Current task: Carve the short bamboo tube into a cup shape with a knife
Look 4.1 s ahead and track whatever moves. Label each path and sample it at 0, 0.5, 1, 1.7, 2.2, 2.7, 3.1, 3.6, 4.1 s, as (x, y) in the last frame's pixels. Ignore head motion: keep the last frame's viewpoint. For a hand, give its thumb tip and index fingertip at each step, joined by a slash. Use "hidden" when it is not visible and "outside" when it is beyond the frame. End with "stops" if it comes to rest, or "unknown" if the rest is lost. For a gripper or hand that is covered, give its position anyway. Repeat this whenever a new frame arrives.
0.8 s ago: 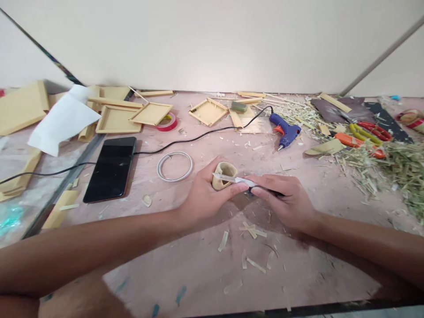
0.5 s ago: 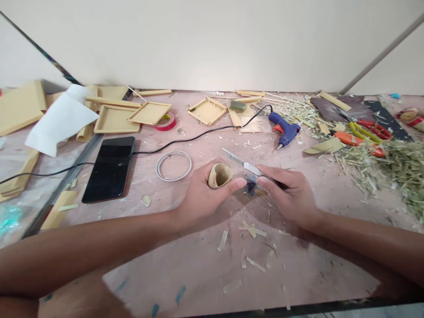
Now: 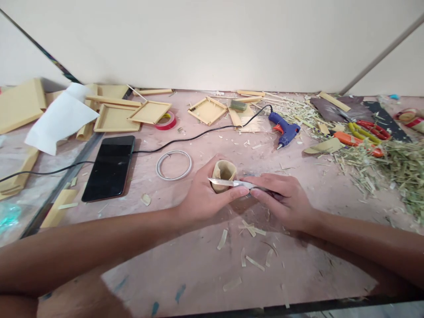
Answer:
knife with dark handle: (242, 185) (250, 173) (241, 188) (242, 181) (243, 182) (241, 186) (249, 175) (242, 185) (250, 176)
left hand: (251, 187)/(231, 180) (247, 181)/(227, 190) (252, 194)/(232, 177) (250, 185)/(229, 181) (250, 189)/(230, 178) (252, 192)/(232, 182) (249, 185)/(228, 188) (250, 188)/(231, 180) (248, 184)/(229, 186)
right hand: (252, 191)/(237, 183) (256, 182)/(243, 177) (251, 194)/(233, 185) (252, 191)/(237, 181) (253, 190)/(236, 181) (252, 192)/(236, 183) (256, 183)/(241, 178) (252, 192)/(235, 183) (256, 184)/(242, 178)

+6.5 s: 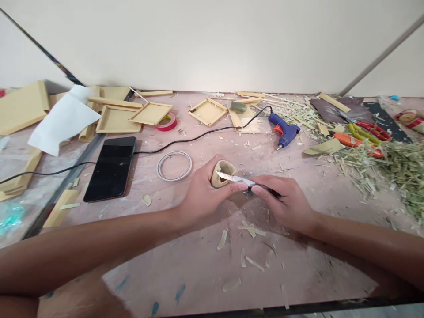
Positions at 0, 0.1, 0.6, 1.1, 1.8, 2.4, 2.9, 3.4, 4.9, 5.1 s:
short bamboo tube: (223, 174) (223, 174) (222, 170) (222, 171) (224, 173) (223, 173) (222, 175) (231, 181) stops
knife with dark handle: (245, 181) (247, 180) (251, 175) (258, 182) (242, 181) (243, 182) (247, 175) (252, 167) (250, 181) (250, 181)
black smartphone: (111, 169) (111, 169) (111, 169) (111, 169) (111, 169) (111, 169) (111, 169) (111, 169) (130, 151) (164, 127)
left hand: (249, 184)/(231, 178) (248, 181)/(230, 179) (245, 181)/(231, 170) (242, 185)/(231, 172) (249, 184)/(230, 178) (249, 184)/(232, 176) (249, 179)/(229, 183) (236, 167)/(236, 149) (159, 142)/(155, 123) (194, 113)/(188, 81)
right hand: (252, 188)/(240, 188) (253, 185)/(242, 186) (253, 186)/(249, 189) (254, 185)/(255, 194) (251, 188)/(242, 190) (252, 187)/(246, 190) (255, 181)/(243, 183) (260, 173)/(253, 178) (258, 169)/(252, 150) (263, 152)/(250, 131)

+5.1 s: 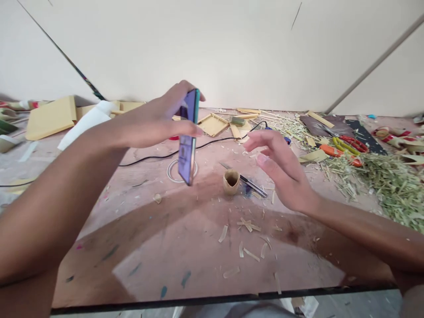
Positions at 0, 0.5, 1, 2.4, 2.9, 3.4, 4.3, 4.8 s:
black smartphone: (189, 137) (258, 132) (264, 139) (247, 182) (243, 188) (242, 189) (244, 186) (212, 149)
left hand: (205, 128)/(200, 104) (267, 94)/(252, 106) (236, 97)/(238, 123) (232, 135)/(211, 158) (232, 146)/(224, 166) (232, 150)/(230, 166) (248, 134)/(223, 158) (215, 103)/(199, 120)
right hand: (256, 156)/(247, 141) (272, 108)/(233, 128) (284, 123)/(242, 144) (266, 172)/(228, 180) (264, 164)/(222, 192) (261, 166)/(222, 192) (261, 166)/(224, 189) (273, 160)/(228, 174)

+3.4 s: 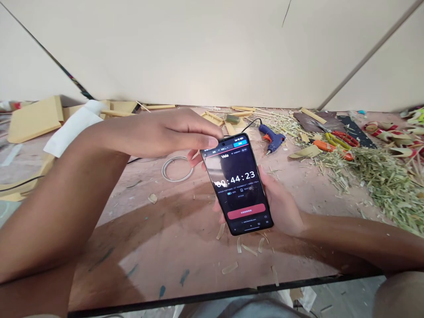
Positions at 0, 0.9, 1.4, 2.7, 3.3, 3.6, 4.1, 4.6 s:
short bamboo tube: (227, 179) (227, 179) (227, 179) (227, 179) (229, 173) (221, 175) stops
knife with dark handle: hidden hidden hidden (243, 178) (250, 160) (249, 168) (235, 180) (234, 183)
black smartphone: (237, 184) (239, 181) (205, 145) (118, 154) stops
left hand: (225, 145)/(224, 162) (241, 129)/(217, 154) (207, 98)/(192, 117) (140, 106)/(126, 110) (240, 181)/(233, 178) (235, 177)/(230, 177) (236, 183)/(227, 177) (239, 182)/(223, 179)
right hand: (256, 161)/(218, 189) (255, 160)/(220, 185) (266, 154)/(223, 170) (246, 180)/(251, 177) (253, 169)/(261, 171) (254, 173)/(249, 172) (244, 184)/(231, 180) (244, 187)/(234, 179)

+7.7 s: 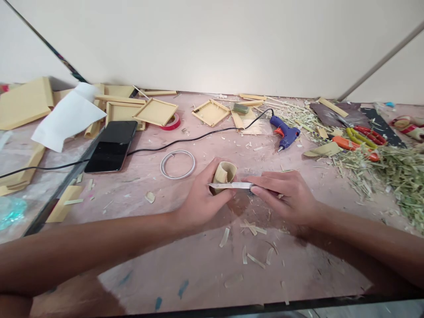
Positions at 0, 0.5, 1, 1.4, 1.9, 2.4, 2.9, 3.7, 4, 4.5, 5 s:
knife with dark handle: (242, 185) (247, 174) (242, 186) (258, 170) (241, 186) (245, 183) (239, 186) (241, 184) (261, 158) (243, 181) (242, 180)
left hand: (242, 189)/(235, 178) (245, 180)/(227, 187) (249, 189)/(233, 184) (245, 180)/(226, 186) (248, 191)/(232, 185) (250, 194)/(234, 164) (250, 188)/(229, 186) (250, 187)/(231, 184) (244, 180)/(225, 189) (243, 183)/(232, 176) (245, 182)/(229, 176)
right hand: (255, 188)/(238, 182) (260, 182)/(244, 175) (253, 190)/(237, 184) (265, 178)/(250, 173) (253, 192)/(236, 189) (259, 186)/(242, 181) (255, 194)/(235, 186) (253, 190)/(235, 187) (269, 169)/(254, 162) (255, 186)/(239, 184) (256, 186)/(240, 181)

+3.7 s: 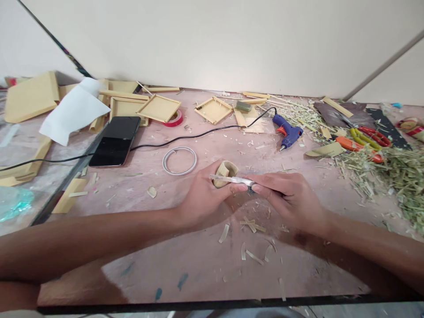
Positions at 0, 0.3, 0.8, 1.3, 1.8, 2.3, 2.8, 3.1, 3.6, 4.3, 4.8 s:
knife with dark handle: (242, 181) (263, 156) (244, 179) (243, 177) (248, 168) (243, 177) (246, 171) (252, 167) (241, 184) (243, 179) (241, 180)
left hand: (251, 185)/(232, 181) (245, 177)/(226, 186) (244, 181)/(233, 174) (246, 179)/(230, 173) (243, 174)/(227, 178) (239, 180)/(234, 170) (246, 176)/(229, 181) (248, 181)/(228, 174) (250, 187)/(232, 185) (245, 186)/(234, 170) (250, 182)/(232, 182)
right hand: (254, 187)/(236, 184) (271, 167)/(255, 159) (256, 184)/(240, 181) (257, 184)/(241, 178) (261, 179)/(243, 172) (256, 183)/(239, 178) (260, 181)/(242, 177) (264, 175)/(245, 169) (251, 193)/(231, 183) (252, 184)/(237, 180) (250, 188)/(233, 181)

